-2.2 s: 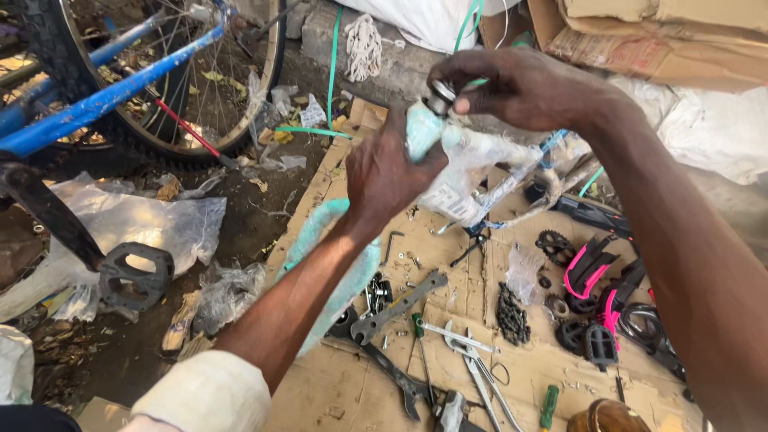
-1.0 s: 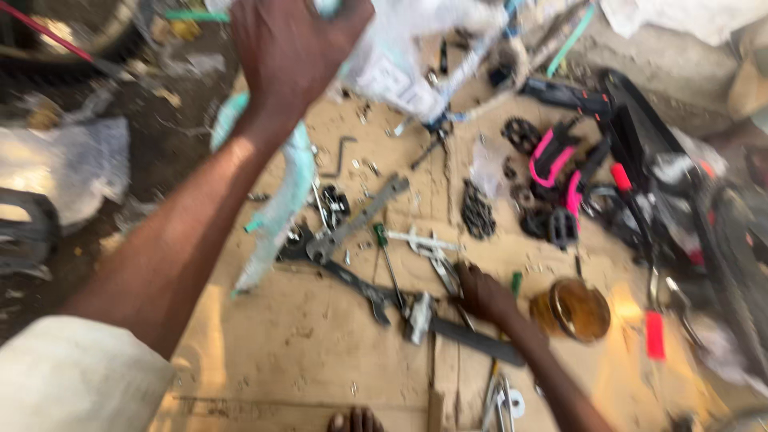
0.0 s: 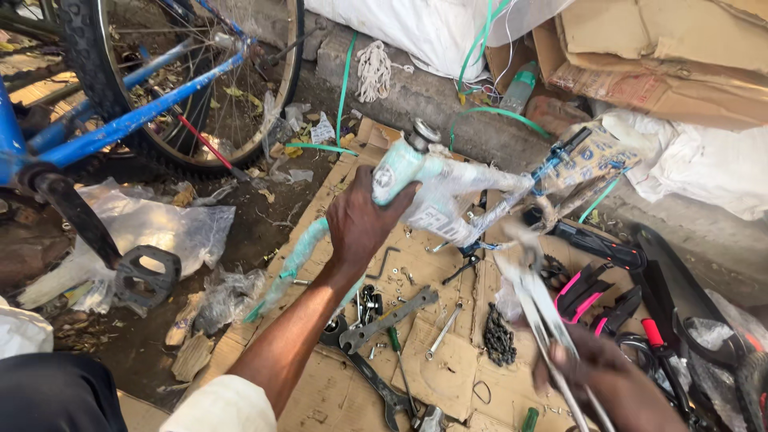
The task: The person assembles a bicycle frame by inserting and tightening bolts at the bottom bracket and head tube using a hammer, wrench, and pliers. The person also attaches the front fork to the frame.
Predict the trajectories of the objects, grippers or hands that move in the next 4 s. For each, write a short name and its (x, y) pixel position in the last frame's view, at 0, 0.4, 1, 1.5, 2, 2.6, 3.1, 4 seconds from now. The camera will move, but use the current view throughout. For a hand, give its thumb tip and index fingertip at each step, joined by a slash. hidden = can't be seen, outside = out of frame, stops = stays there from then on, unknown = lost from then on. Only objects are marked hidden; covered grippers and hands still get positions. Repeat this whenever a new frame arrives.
silver tongue-and-groove pliers: (542, 314) (482, 226) (464, 190) (451, 171) (452, 167) (461, 166) (460, 183) (457, 156)
plastic-wrapped mint bicycle frame: (468, 192) (454, 193) (479, 180) (479, 177) (481, 177) (485, 178) (487, 175) (483, 172)
silver headset nut: (426, 130) (427, 135) (426, 150) (428, 135) (431, 135) (430, 140) (428, 146) (431, 129)
plastic-wrapped mint front fork: (302, 250) (301, 251) (305, 241) (303, 238) (304, 240) (302, 241) (303, 236) (304, 232)
left hand: (416, 189)/(376, 184) (415, 193)/(379, 190) (413, 201)/(379, 192) (413, 204)/(377, 196) (414, 206)/(380, 196) (413, 208)/(379, 199) (414, 204)/(379, 197) (416, 203)/(383, 190)
right hand: (548, 353)/(534, 334) (498, 261)/(460, 226) (474, 233)/(435, 220) (456, 209)/(420, 212) (459, 202)/(422, 205) (469, 201)/(435, 214) (466, 216)/(426, 224) (444, 188)/(415, 199)

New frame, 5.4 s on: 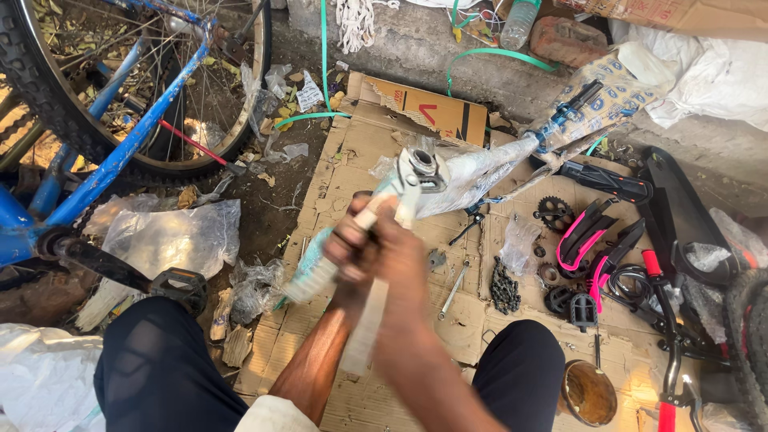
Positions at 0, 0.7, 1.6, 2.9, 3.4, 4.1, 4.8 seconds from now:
silver tongue-and-groove pliers: (382, 228) (383, 225) (436, 231) (443, 231) (438, 231) (411, 241) (393, 360)
left hand: (341, 214)/(352, 203) (362, 218)/(345, 212) (407, 207)/(377, 200) (410, 208)/(379, 203) (411, 212)/(379, 203) (410, 213)/(377, 208) (413, 207)/(377, 202)
right hand: (388, 205)/(362, 214) (390, 208)/(369, 216) (437, 218)/(406, 235) (451, 217)/(417, 232) (446, 219)/(414, 235) (409, 222)/(378, 225) (384, 363)/(387, 360)

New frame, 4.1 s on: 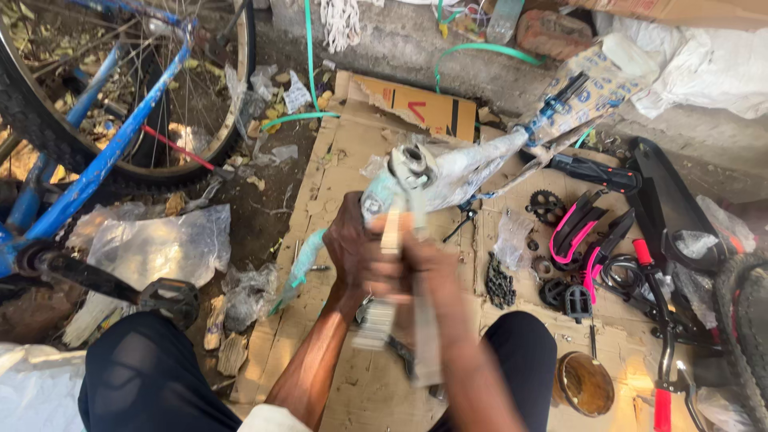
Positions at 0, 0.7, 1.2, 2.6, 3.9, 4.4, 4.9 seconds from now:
silver tongue-and-groove pliers: (406, 240) (391, 359) (380, 358) (380, 358) (380, 358) (380, 358) (385, 343)
plastic-wrapped mint bicycle frame: (470, 168) (465, 170) (451, 181) (443, 190) (441, 190) (432, 192) (457, 176)
right hand: (402, 220)/(371, 224) (382, 363)/(386, 359) (438, 195)/(435, 145) (406, 176)/(397, 138) (413, 183)/(393, 141) (397, 190)/(414, 127) (362, 356)/(372, 365)

